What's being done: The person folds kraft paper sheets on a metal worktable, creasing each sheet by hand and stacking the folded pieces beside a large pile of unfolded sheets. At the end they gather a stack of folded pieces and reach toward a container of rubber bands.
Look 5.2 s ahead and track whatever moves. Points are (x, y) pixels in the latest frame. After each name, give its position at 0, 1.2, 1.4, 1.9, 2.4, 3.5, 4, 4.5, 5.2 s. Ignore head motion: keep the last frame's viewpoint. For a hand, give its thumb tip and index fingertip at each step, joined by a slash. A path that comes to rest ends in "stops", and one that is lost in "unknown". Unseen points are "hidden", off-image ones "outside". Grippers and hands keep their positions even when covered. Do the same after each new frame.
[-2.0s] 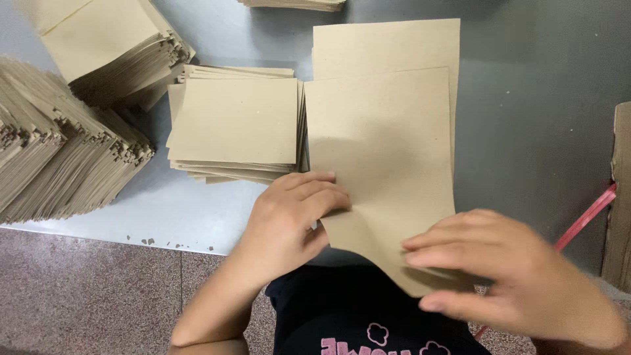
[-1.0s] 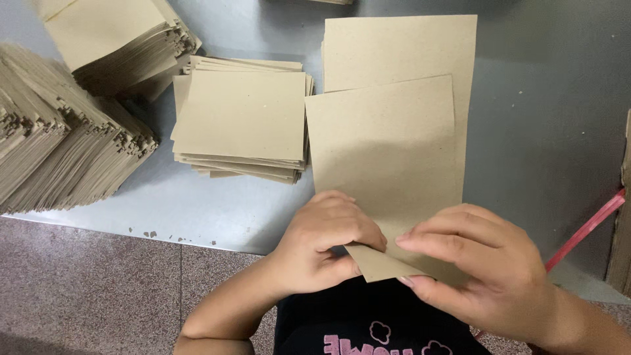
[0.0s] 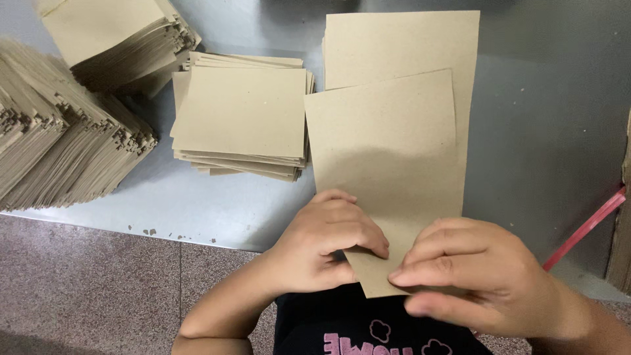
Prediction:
kraft paper sheet: (389, 182) (388, 169) (397, 149) (387, 145) (390, 144) (245, 111) stops
kraft paper sheet: hidden (383, 244) (383, 244) (383, 244) (383, 244) (388, 129) (395, 128) stops
left hand: (371, 271)/(375, 255) (353, 213)/(352, 187) (345, 184)/(307, 122) (347, 173)/(338, 149) (357, 189)/(327, 142) (291, 203)/(289, 181) (347, 254)/(365, 231) (353, 255)/(365, 226) (349, 247)/(357, 230)
right hand: (412, 310)/(403, 283) (440, 243)/(435, 221) (432, 191)/(461, 157) (430, 176)/(455, 140) (382, 234)/(378, 204) (417, 202)/(422, 147) (390, 259)/(385, 222) (395, 261)/(380, 218) (396, 247)/(376, 211)

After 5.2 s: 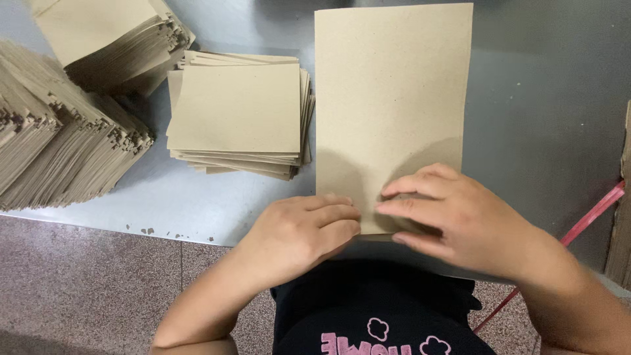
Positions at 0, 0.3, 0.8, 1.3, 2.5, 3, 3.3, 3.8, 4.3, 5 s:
kraft paper sheet: (390, 123) (389, 119) (377, 167) (416, 205) (396, 234) (244, 108) (245, 106) hidden hidden hidden
stack of folded kraft papers: (239, 117) (239, 117) (239, 117) (239, 117) (239, 117) (239, 117) (239, 117) (233, 81) hidden hidden
left hand: (346, 243)/(354, 226) (364, 242)/(363, 201) (374, 218)/(354, 143) (382, 216)/(382, 166) (345, 255)/(340, 249) (211, 155)/(224, 121) (252, 151)/(272, 114) (226, 129)/(218, 89) (300, 170)/(179, 89) (381, 196)/(247, 39)
right hand: (394, 243)/(372, 207) (391, 231)/(387, 215) (474, 204)/(470, 176) (463, 193)/(500, 147) (434, 194)/(437, 196) (330, 210)/(320, 191) (345, 207)/(338, 193) (348, 200)/(335, 178) (455, 170)/outside (418, 185)/(466, 84)

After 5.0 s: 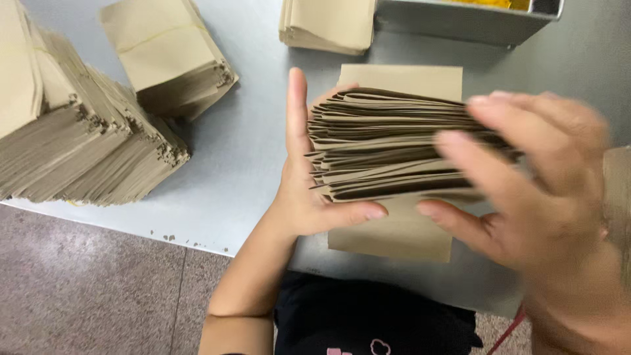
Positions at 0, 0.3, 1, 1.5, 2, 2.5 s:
stack of folded kraft papers: (409, 146) (412, 167) (424, 165) (430, 180) (422, 173) (441, 157)
left hand: (385, 213)/(287, 79) (379, 217)/(298, 105) (385, 216)/(323, 133) (363, 215)/(341, 157) (385, 228)/(345, 145) (384, 213)/(377, 184)
right hand: (416, 201)/(451, 120) (421, 241)/(463, 148) (434, 206)/(435, 184) (474, 219)/(523, 120) (433, 215)/(487, 137) (330, 241)/(372, 185)

